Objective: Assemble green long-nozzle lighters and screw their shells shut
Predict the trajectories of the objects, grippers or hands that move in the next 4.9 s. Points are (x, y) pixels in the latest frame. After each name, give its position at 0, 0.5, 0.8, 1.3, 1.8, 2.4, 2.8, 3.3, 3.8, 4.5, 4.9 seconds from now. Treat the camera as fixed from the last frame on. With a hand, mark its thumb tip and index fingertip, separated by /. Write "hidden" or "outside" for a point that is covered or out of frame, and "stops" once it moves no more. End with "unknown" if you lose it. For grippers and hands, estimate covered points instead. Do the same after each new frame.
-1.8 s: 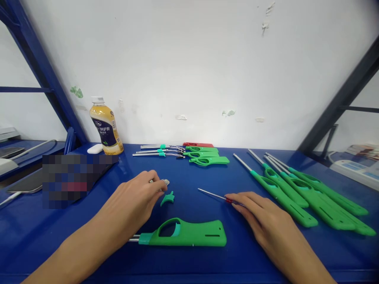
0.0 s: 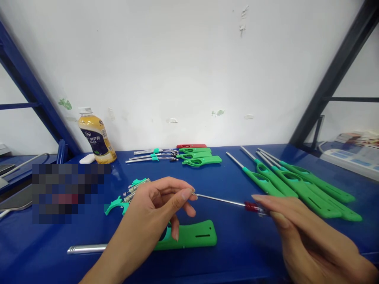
small screwdriver with red and purple handle: (245, 206) (246, 206) (249, 206) (248, 205) (265, 215) (226, 204) (223, 203) (219, 203) (216, 205) (214, 209) (212, 213)
tiny metal screw: (195, 194) (197, 195) (199, 198) (199, 199) (220, 220) hidden hidden hidden hidden (208, 230) (206, 230)
left hand: (199, 186)/(196, 199) (200, 186)/(199, 199) (202, 191)/(202, 201) (197, 194)/(202, 208) (206, 216)/(215, 226) (205, 219)/(213, 229) (206, 226)/(214, 225) (204, 238)/(215, 231) (187, 243)/(211, 223) (178, 240)/(200, 234) (176, 246)/(200, 234)
right hand: (269, 210)/(254, 203) (266, 211)/(255, 203) (272, 211)/(261, 207) (270, 207)/(259, 206) (283, 216)/(276, 210) (218, 199)/(207, 186) (212, 197)/(202, 183) (218, 197)/(198, 181) (212, 202)/(196, 190) (216, 200)/(199, 183) (220, 205)/(198, 187)

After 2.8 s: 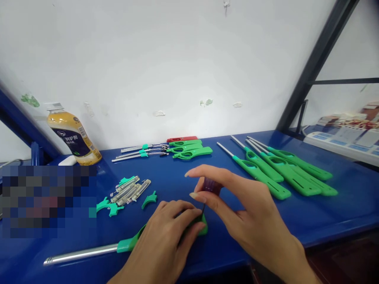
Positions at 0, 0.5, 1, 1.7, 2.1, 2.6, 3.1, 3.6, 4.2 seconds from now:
small screwdriver with red and purple handle: (207, 195) (203, 196) (201, 198) (199, 203) (197, 208) stops
tiny metal screw: hidden hidden hidden (192, 225) (190, 226) (189, 226) (186, 227) (186, 225) (185, 216)
left hand: (196, 218)/(204, 216) (196, 229)/(206, 221) (179, 236)/(202, 214) (169, 235)/(191, 227) (166, 242)/(191, 226) (166, 238)/(193, 224) (164, 240)/(193, 228) (164, 237)/(190, 227) (166, 239)/(188, 226)
right hand: (199, 189)/(186, 177) (204, 189)/(181, 174) (198, 195)/(179, 185) (202, 192)/(181, 177) (206, 197)/(179, 182) (203, 195)/(180, 179) (198, 198)/(186, 179) (201, 199)/(184, 181) (204, 202)/(186, 194)

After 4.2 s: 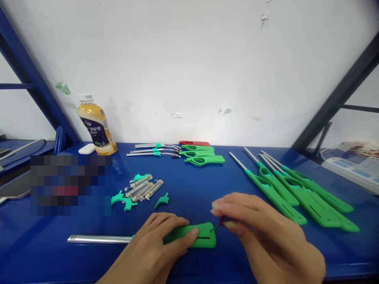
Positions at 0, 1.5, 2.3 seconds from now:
right hand: (227, 217)/(217, 209) (229, 215)/(218, 195) (226, 218)/(216, 199)

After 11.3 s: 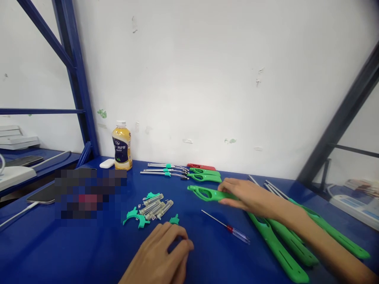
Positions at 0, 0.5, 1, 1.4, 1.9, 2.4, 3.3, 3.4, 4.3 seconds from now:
green lighter shell half with inner ribs: (211, 196) (201, 253) (201, 251) (200, 252) (202, 279) (203, 281) stops
smooth green lighter shell half: (211, 193) (204, 234) (218, 197) stops
metal nozzle with teal collar and wires: (166, 174) (166, 174) (166, 174) (165, 169) (163, 251) (160, 262) (161, 267) (160, 268) (157, 267)
left hand: (174, 245)/(190, 247) (165, 175)/(165, 167) (165, 179)/(166, 171) (160, 176)/(161, 168) (149, 253)/(168, 246) (148, 263)/(161, 257) (154, 267)/(172, 270) (152, 267)/(170, 272) (137, 277)/(172, 268)
right hand: (220, 203)/(219, 197) (212, 242)/(210, 227) (224, 202)/(221, 192) (217, 258)/(209, 239) outside/(209, 256) outside/(210, 265) outside/(210, 268) outside/(210, 268) outside/(216, 273)

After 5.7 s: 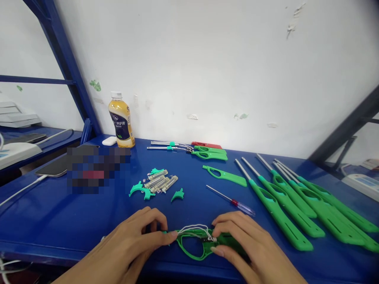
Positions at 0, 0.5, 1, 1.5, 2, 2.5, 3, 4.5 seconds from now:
teal plastic trigger: (178, 194) (178, 194) (179, 196) (192, 239) (201, 244) (202, 246) (201, 247) (203, 249)
left hand: (150, 238)/(181, 233) (163, 229)/(177, 211) (167, 192)/(176, 188) (171, 230)/(188, 234) (180, 235)/(195, 239) (182, 235)/(195, 242) (180, 234)/(196, 240) (178, 238)/(197, 241)
right hand: (214, 242)/(213, 241) (215, 239)/(214, 241) (216, 239)/(214, 240) (216, 239)/(215, 240) (217, 243)/(216, 244) (219, 245)/(218, 248) (220, 248)/(220, 254) (214, 247)/(219, 262)

